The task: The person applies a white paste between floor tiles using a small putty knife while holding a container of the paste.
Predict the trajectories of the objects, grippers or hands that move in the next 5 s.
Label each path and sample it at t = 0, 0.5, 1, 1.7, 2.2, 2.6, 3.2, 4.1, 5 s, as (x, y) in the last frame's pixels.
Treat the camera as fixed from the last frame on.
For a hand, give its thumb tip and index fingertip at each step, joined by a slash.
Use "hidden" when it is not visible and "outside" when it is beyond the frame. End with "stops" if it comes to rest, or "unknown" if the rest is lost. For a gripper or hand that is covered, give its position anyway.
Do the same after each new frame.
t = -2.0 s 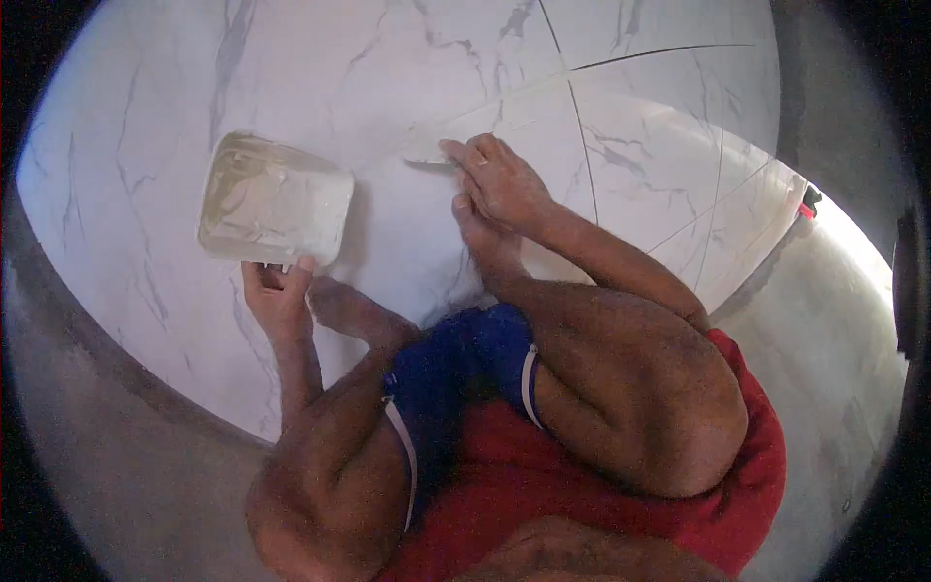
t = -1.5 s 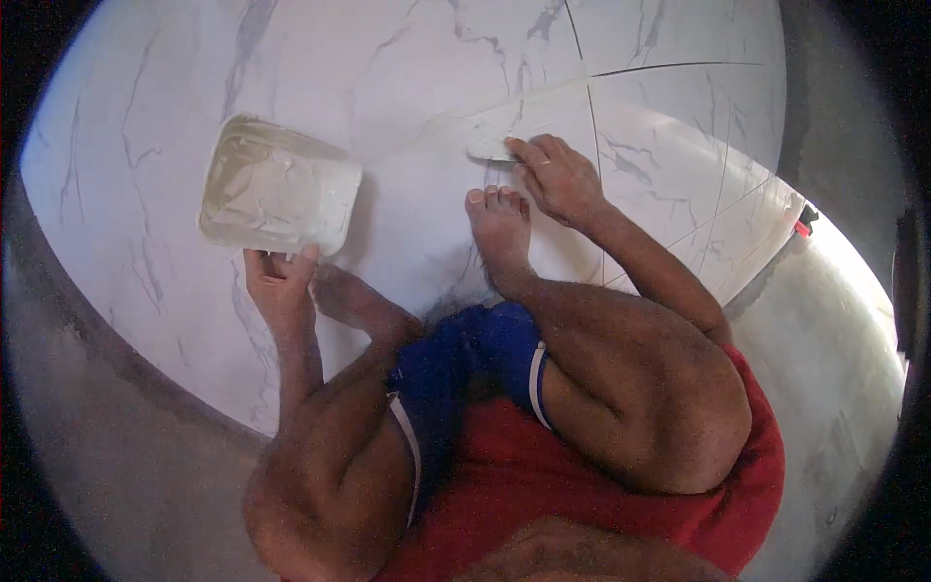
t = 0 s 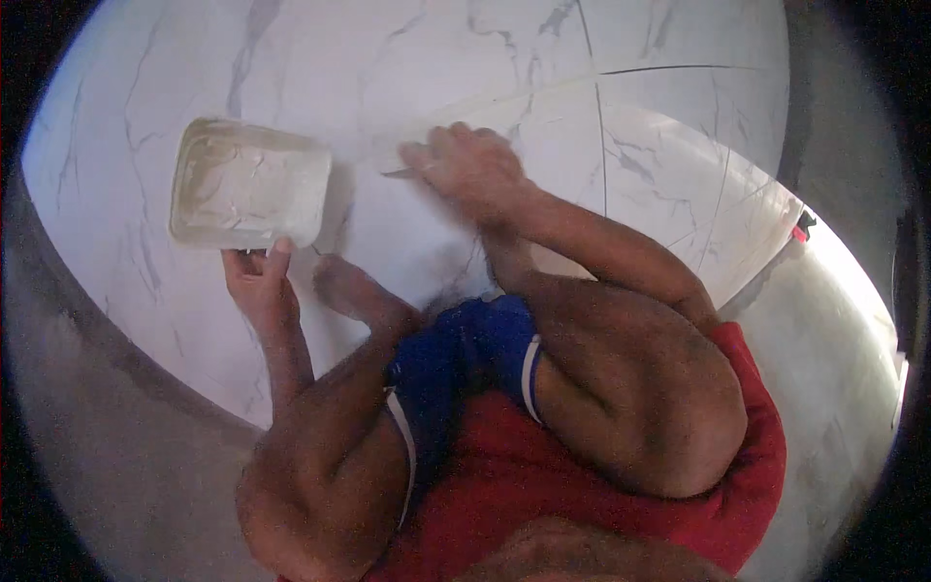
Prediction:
plastic tub of white paste: (250, 185) (251, 188) (250, 188) (243, 199) (246, 191) (240, 194) (240, 193) (238, 197) (233, 192)
small putty knife: (402, 164) (566, 110) (517, 133) (560, 106) (570, 88) (555, 122) (549, 124) (604, 98) (434, 126)
right hand: (445, 171)/(421, 148) (581, 132)/(580, 107) (533, 165)/(533, 135) (579, 122)/(573, 101) (595, 102)/(588, 84) (583, 138)/(571, 118) (575, 142)/(564, 120) (627, 111)/(618, 97) (475, 136)/(456, 116)

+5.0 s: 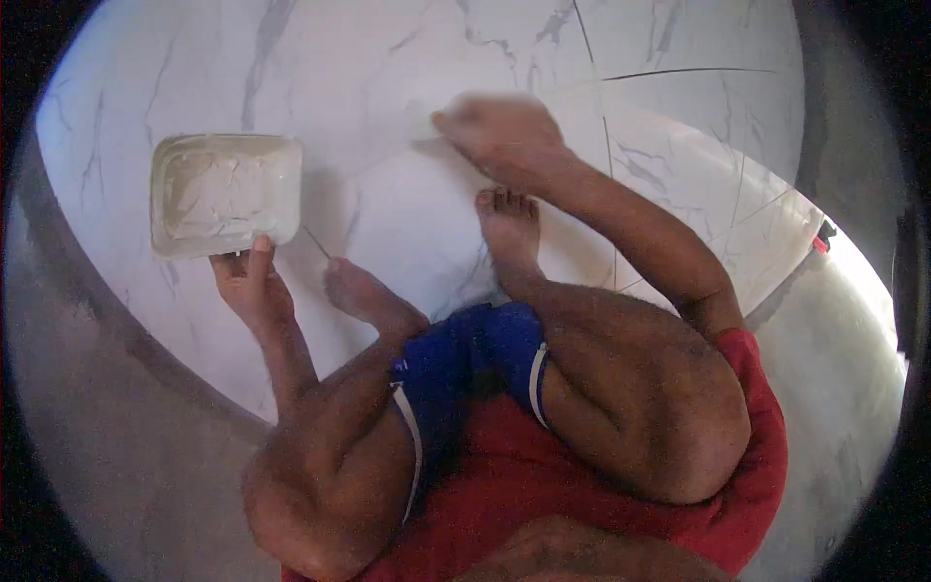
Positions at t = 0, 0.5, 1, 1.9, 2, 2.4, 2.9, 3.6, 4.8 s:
plastic tub of white paste: (225, 194) (226, 192) (216, 192) (217, 184) (228, 166) (400, 71) (463, 38) (520, 66) (371, 159)
small putty knife: (429, 127) (465, 114) (568, 95) (572, 91) (633, 82) (600, 87) (525, 49) (555, 120) outside
left hand: (263, 235)/(228, 213) (259, 234)/(227, 212) (249, 229)/(219, 216) (254, 228)/(221, 210) (264, 217)/(230, 193) (400, 139)/(367, 98) (481, 115)/(432, 57) (519, 145)/(489, 92) (403, 210)/(358, 186)
right hand: (472, 137)/(453, 116) (487, 119)/(479, 108) (589, 107)/(579, 87) (604, 101)/(589, 87) (648, 94)/(640, 80) (624, 100)/(606, 98) (542, 74)/(548, 72) (560, 109)/(547, 123) outside

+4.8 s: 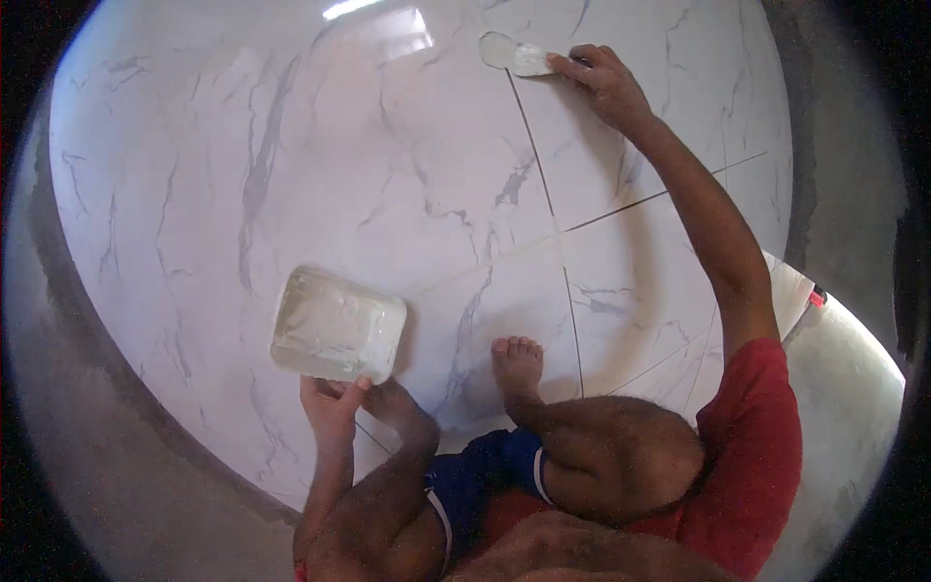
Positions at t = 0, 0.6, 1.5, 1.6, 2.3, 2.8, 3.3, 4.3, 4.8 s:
small putty knife: (537, 61) (507, 53) (521, 66) (493, 53) (509, 39) (514, 68) (518, 97) (509, 83) (555, 156)
left hand: (363, 375)/(329, 347) (373, 388)/(339, 361) (372, 389)/(336, 361) (373, 388)/(339, 359) (369, 388)/(335, 358) (369, 386)/(335, 357) (375, 398)/(337, 360) stops
right hand: (570, 76)/(549, 57) (530, 54)/(540, 54) (554, 77)/(539, 59) (527, 58)/(515, 40) (533, 37)/(524, 24) (518, 12)/(525, 13) (543, 111)/(541, 99) (545, 98)/(538, 82) (578, 175)/(574, 159)

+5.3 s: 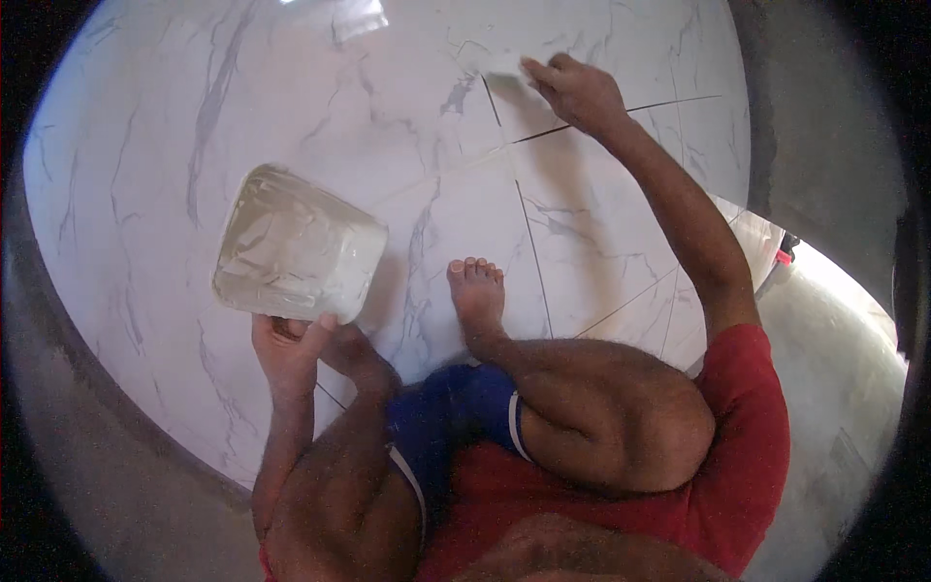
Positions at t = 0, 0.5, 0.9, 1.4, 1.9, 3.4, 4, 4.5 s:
small putty knife: (511, 67) (521, 116) (513, 94) (497, 90) hidden (498, 59) (503, 101) (515, 89)
right hand: (535, 81)/(525, 64) (539, 118)/(539, 109) (544, 113)/(523, 94) (524, 114)/(532, 105) outside (519, 59)/(533, 58) (529, 114)/(521, 94) (537, 110)/(531, 91)

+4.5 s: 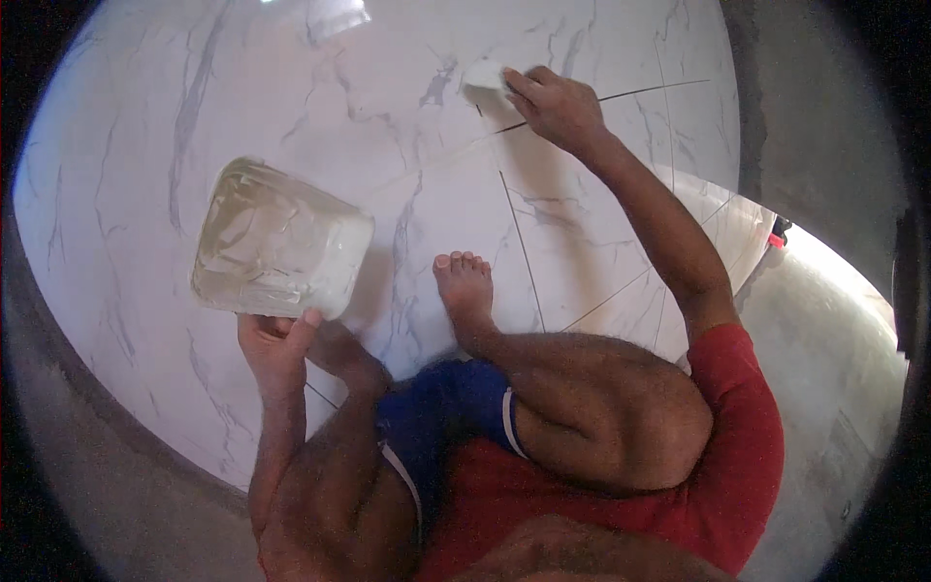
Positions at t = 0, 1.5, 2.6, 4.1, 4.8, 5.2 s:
plastic tub of white paste: (281, 242) (277, 244) (279, 241) (286, 235) (319, 218) (330, 204)
small putty knife: (490, 79) (483, 117) (483, 76) (502, 138) (509, 211) (377, 217)
left hand: (310, 308)/(273, 275) (308, 311)/(271, 277) (306, 310)/(270, 277) (312, 316)/(274, 275) (336, 299)/(293, 252) (366, 279)/(313, 221)
right hand: (514, 99)/(507, 80) (505, 134)/(506, 121) (506, 96)/(508, 84) (528, 169)/(525, 143) (530, 231)/(532, 206) (401, 230)/(394, 192)

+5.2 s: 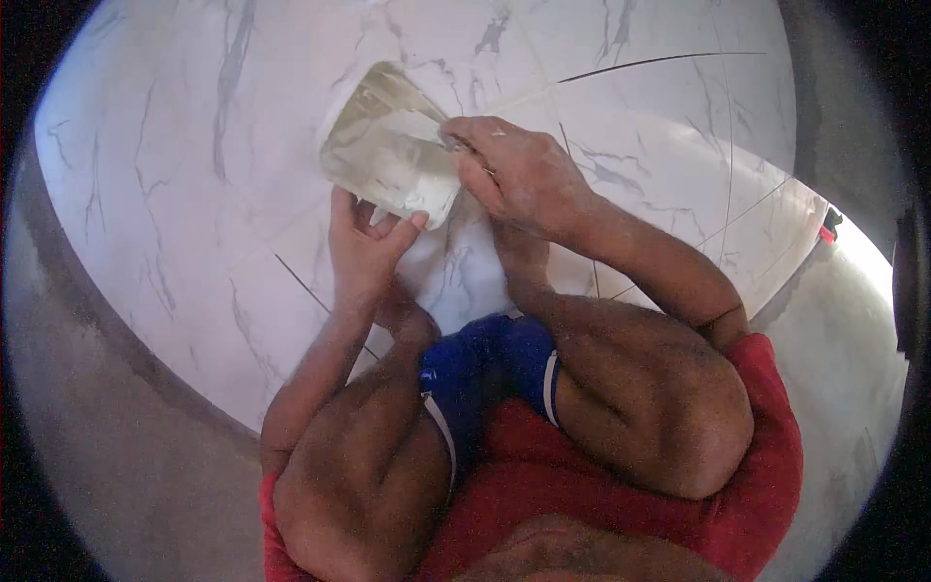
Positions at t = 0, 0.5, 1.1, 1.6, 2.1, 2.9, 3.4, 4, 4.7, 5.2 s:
plastic tub of white paste: (390, 145) (395, 146) (387, 148) (381, 137) (409, 164) (364, 169) (367, 170) (374, 167) (369, 172) (378, 168)
small putty knife: (436, 153) (419, 147) (420, 182) (399, 195) (441, 191) (602, 105) (574, 103) (568, 78) (587, 91) (617, 109)
left hand: (423, 216)/(372, 163) (424, 217)/(380, 162) (412, 220)/(370, 167) (405, 216)/(358, 165) (426, 236)/(389, 179) (383, 233)/(342, 194) (388, 232)/(348, 196) (391, 233)/(351, 195) (390, 231)/(350, 197) (393, 239)/(354, 197)
right hand: (460, 165)/(453, 131) (446, 169)/(432, 139) (459, 205)/(435, 174) (439, 200)/(442, 186) (459, 189)/(468, 196) (617, 124)/(610, 117) (589, 127)/(589, 104) (583, 99)/(585, 77) (610, 110)/(606, 88) (625, 127)/(627, 106)

